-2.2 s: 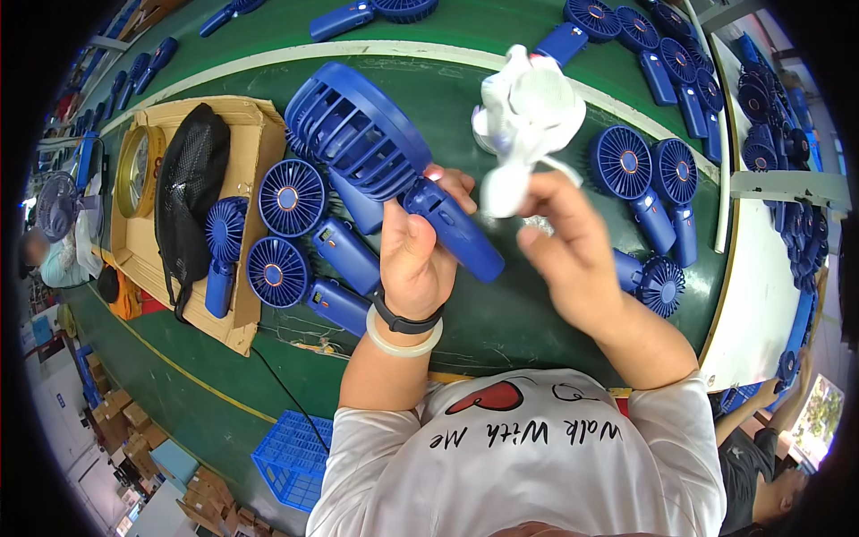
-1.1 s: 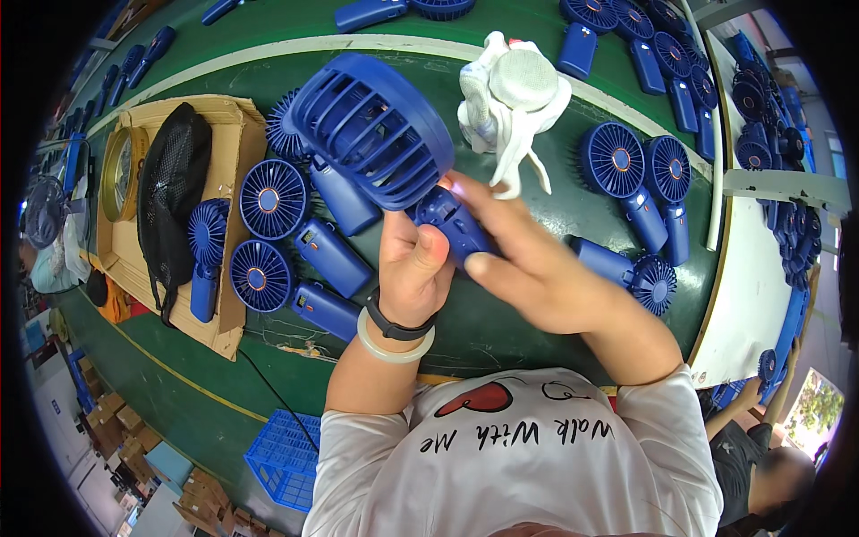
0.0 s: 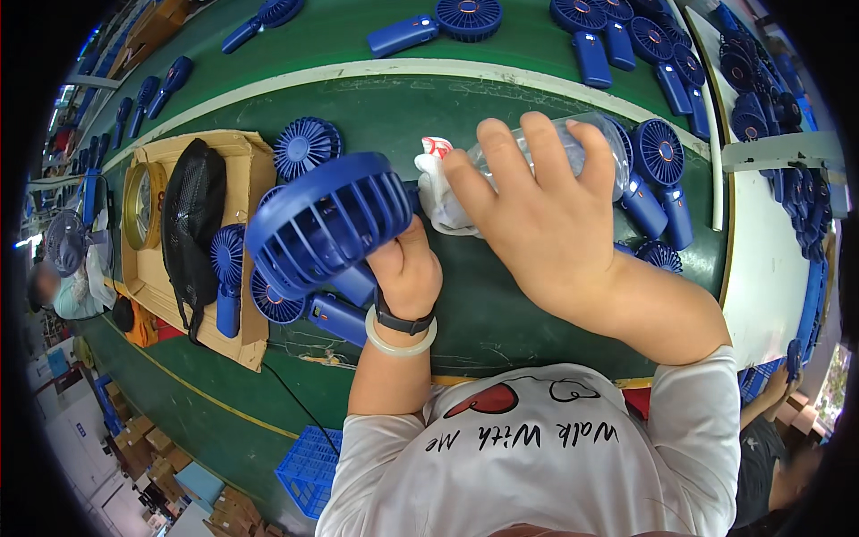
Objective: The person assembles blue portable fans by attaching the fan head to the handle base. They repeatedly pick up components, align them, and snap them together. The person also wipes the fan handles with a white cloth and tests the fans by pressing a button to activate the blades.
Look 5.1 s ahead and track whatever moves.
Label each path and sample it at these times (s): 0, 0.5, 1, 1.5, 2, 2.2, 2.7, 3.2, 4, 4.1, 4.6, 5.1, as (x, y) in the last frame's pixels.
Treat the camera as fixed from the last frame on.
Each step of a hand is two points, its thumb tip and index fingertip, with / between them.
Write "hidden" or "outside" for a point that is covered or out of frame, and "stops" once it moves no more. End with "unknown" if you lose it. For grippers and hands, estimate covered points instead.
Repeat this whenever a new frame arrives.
clear bottle with white glove on top: (521, 175) (432, 115) (417, 135) (403, 155) stops
blue handheld fan: (342, 222) (238, 296) (698, 262) (785, 187) (793, 191) (798, 198) (782, 200) (757, 215) (801, 257) stops
blue handheld fan: (438, 24) (438, 24) (438, 24) (438, 24) (438, 24) (476, 40) (529, 109) (548, 127) (653, 161) (665, 166) (686, 179) (733, 206)
blue handheld fan: (636, 195) (636, 195) (636, 195) (636, 195) (636, 195) (636, 195) (636, 195) (636, 195) (636, 195) (636, 195) (609, 114) (640, 117)
left hand: (405, 213)/(383, 182) (322, 272)/(348, 201) (498, 253)/(452, 200) (630, 221)/(652, 154) (465, 57)/(446, 14) (466, 58)/(452, 27) (546, 150)/(583, 148) (550, 176)/(586, 163) (619, 237)/(636, 174) (588, 206)/(604, 155) (576, 191)/(604, 150) (543, 159)/(577, 152)
right hand: (488, 183)/(467, 154) (404, 168)/(425, 78) (552, 270)/(538, 205) (656, 193)/(639, 154) (674, 204)/(663, 156) (676, 206)/(668, 160) (666, 212)/(664, 167) (703, 231)/(705, 205) (651, 199)/(638, 165) (661, 203)/(648, 172) (671, 216)/(648, 180) (723, 219)/(706, 196)

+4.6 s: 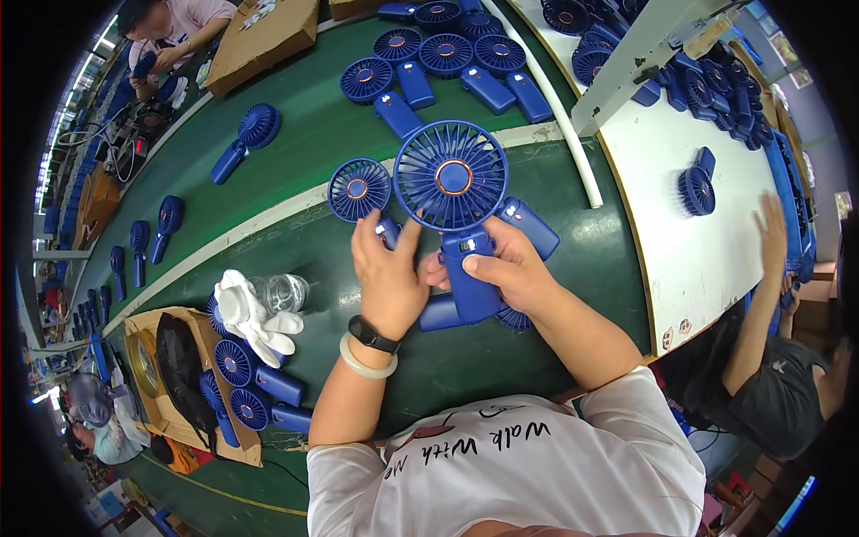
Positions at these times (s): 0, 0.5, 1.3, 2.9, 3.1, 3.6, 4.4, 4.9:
blue handheld fan: (460, 215) (555, 194) (715, 168) (715, 168) (715, 168) (715, 168) hidden hidden
blue handheld fan: (368, 204) (357, 213) (523, 181) (511, 197) (518, 199) (685, 183) stops
blue handheld fan: (378, 93) (378, 93) (379, 95) (397, 200) (396, 205) (401, 209) (178, 380) (210, 278)
left hand: (417, 258)/(415, 215) (336, 274)/(372, 244) (407, 134)/(382, 107) (389, 251)/(430, 221) (389, 260)/(427, 225) (391, 262)/(424, 226) (200, 389)/(201, 376) (215, 274)/(211, 263)
right hand: (465, 258)/(444, 229) (562, 208)/(541, 191) (502, 228)/(485, 196) (492, 289)/(510, 213) (519, 262)/(511, 237) (629, 190)/(622, 174) (386, 303)/(357, 286) (396, 286)/(372, 269)

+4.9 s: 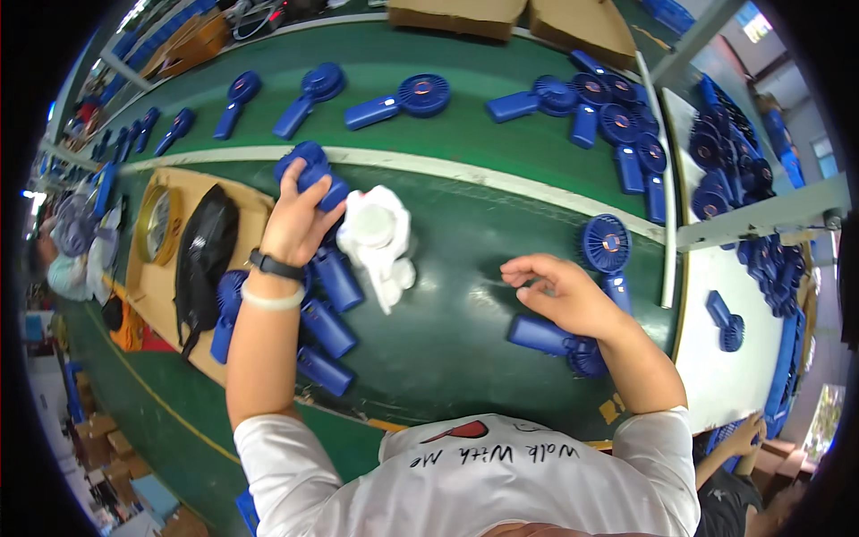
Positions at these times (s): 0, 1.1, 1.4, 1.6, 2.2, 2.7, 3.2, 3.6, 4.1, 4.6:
blue handheld fan: (609, 260) (609, 260) (609, 260) (617, 267) (575, 287) stops
blue handheld fan: (311, 177) (353, 176) stops
blue handheld fan: (537, 99) (553, 105) (553, 169) (550, 180) (499, 176) (503, 175) (507, 180) (509, 180) (498, 171) (491, 180)
blue handheld fan: (400, 101) (400, 101) (400, 101) (400, 101) (400, 101) (503, 86) (587, 132) (594, 147) (579, 161) (585, 164)
left hand: (321, 178)/(314, 164) (522, 220)/(515, 192) (528, 185)/(547, 182) (515, 193)/(549, 196) (522, 220)/(504, 188) (517, 217)/(506, 188) (516, 215)/(509, 193) (517, 217)/(511, 191) (524, 226)/(508, 202) (523, 242)/(519, 202)
right hand: (523, 294)/(507, 269) (520, 124)/(532, 111) (553, 258)/(559, 222) (614, 277)/(627, 235) (541, 180)/(526, 157) (492, 123)/(507, 99) (625, 178)/(578, 164) (620, 191)/(570, 174) (569, 216)/(571, 183) (567, 210)/(574, 180)

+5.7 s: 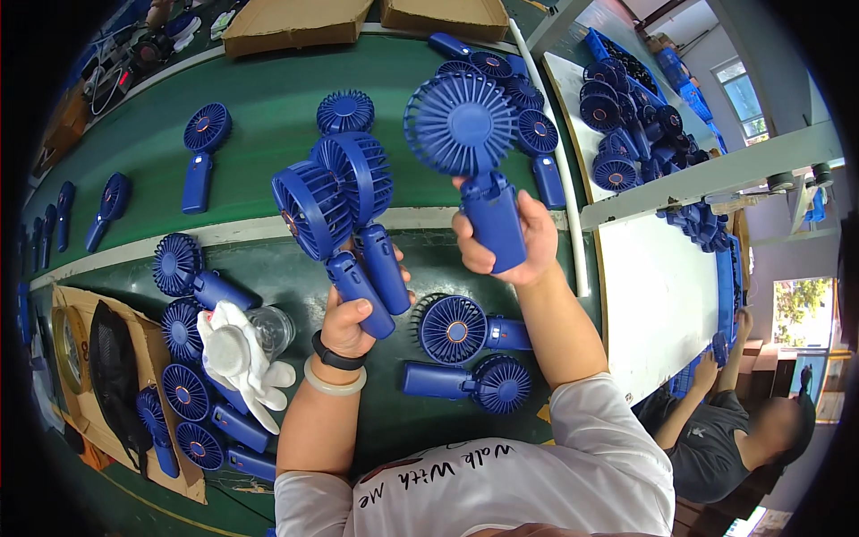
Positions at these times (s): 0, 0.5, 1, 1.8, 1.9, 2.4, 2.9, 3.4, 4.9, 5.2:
blue handheld fan: (471, 330) (471, 330) (471, 330) (471, 330) (471, 330) (471, 330) (471, 330) (471, 330) (458, 289) (459, 287)
blue handheld fan: (330, 246) (332, 244) (326, 248) (363, 258) (447, 263) (645, 352) (642, 323) (679, 311) stops
blue handheld fan: (366, 215) (367, 215) (366, 218) (384, 185) (430, 170) (593, 318) (645, 285) (672, 291) stops
blue handheld fan: (472, 168) (453, 195) (456, 193) (399, 133) (405, 131) (547, 301) (647, 268) (659, 278) stops
blue handheld fan: (470, 383) (470, 383) (470, 383) (470, 383) (470, 383) (465, 388) (433, 362) (416, 329) (398, 320) (389, 319)
left hand: (368, 305)/(365, 228) (365, 305)/(362, 227) (364, 309)/(375, 236) (421, 306)/(409, 249) (456, 334)/(425, 248) (423, 402)/(436, 382) (404, 410)/(435, 382) (435, 397)/(426, 339) (417, 361)/(404, 317) (409, 357)/(398, 314)
right hand: (526, 188)/(456, 179) (447, 241)/(441, 203) (453, 237)/(444, 203) (391, 322)/(431, 198) (414, 323)/(413, 229) (625, 323)/(561, 296) (627, 347)/(642, 314) (590, 293)/(599, 270) (474, 319)/(453, 291) (458, 327)/(454, 290)

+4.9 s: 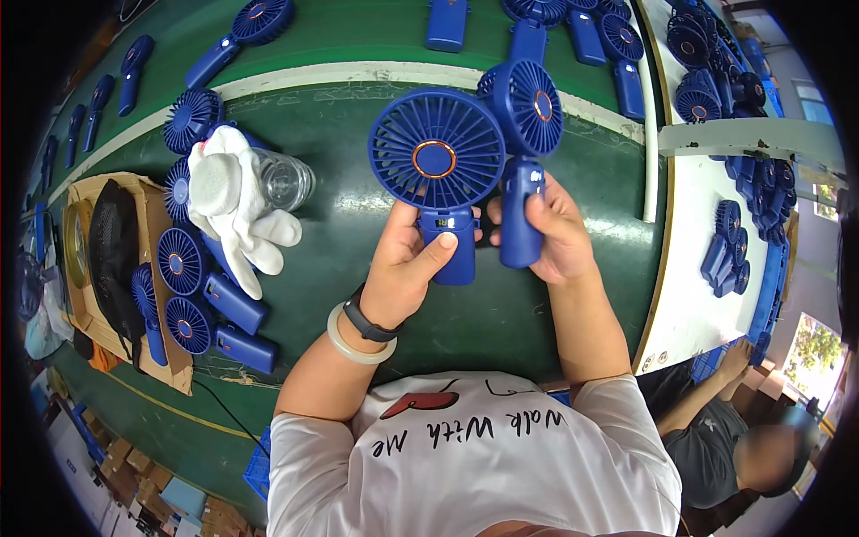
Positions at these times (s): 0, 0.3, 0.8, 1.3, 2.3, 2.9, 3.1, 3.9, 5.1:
blue handheld fan: (522, 154) (522, 158) (521, 164) (526, 164) (413, 147) (412, 147) (414, 150) stops
blue handheld fan: (440, 181) (430, 177) (404, 164) (390, 176) (362, 181) stops
blue handheld fan: (448, 19) (448, 19) (448, 19) (448, 19) outside (554, 70) (537, 98) (523, 77) (507, 105)
left hand: (455, 237)/(448, 183) (447, 229)/(442, 179) (444, 233)/(424, 177) (461, 260)/(445, 221) (436, 266)/(421, 186) (419, 259)/(400, 166) (419, 260)/(402, 168) (420, 261)/(402, 170) (429, 259)/(411, 170)
right hand: (534, 199)/(511, 166) (512, 208)/(511, 169) (512, 207)/(507, 174) (505, 204)/(505, 165) (471, 18)/(443, 31) (580, 122)/(506, 119) (569, 127)/(498, 131) (560, 128)/(501, 109) (495, 153)/(487, 126)

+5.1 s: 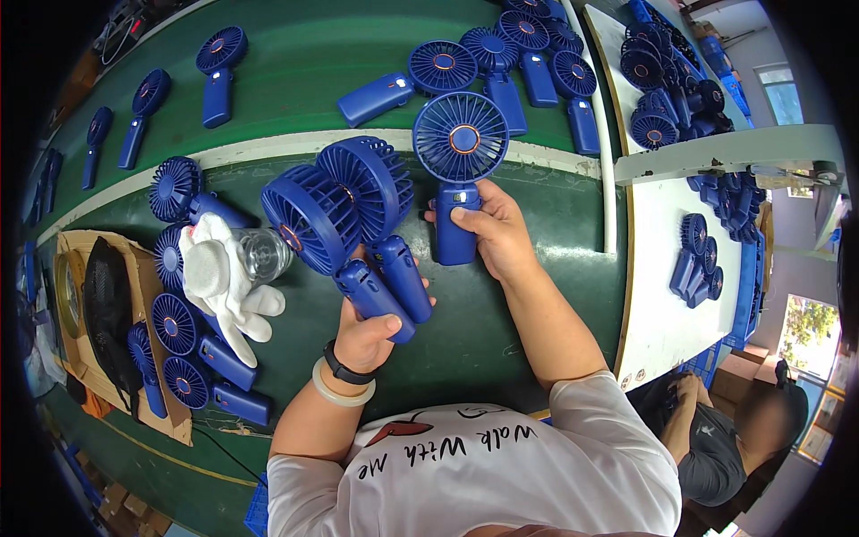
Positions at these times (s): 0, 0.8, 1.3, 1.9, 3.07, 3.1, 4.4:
blue handheld fan: (381, 224) (563, 218) (657, 259) (660, 273) (696, 211) stops
blue handheld fan: (333, 250) (588, 250) (673, 279) (672, 294) (704, 223) (695, 218) (545, 211)
blue handheld fan: (459, 172) (533, 188) (645, 236) (645, 253) (679, 216) stops
blue handheld fan: (409, 81) (409, 81) (415, 75) (463, 170) (404, 161) (401, 162) (424, 181)
left hand: (399, 320)/(378, 236) (527, 344)/(530, 250) (386, 109)/(375, 72) (418, 185)/(470, 185) (396, 206)/(420, 180) (393, 206)/(418, 181) (452, 232)/(437, 192)
right hand: (454, 213)/(445, 186) (588, 306)/(516, 225) (674, 311)/(638, 249) (676, 338)/(623, 266) (708, 230)/(706, 237) (708, 235)/(709, 240) (572, 227)/(548, 224)

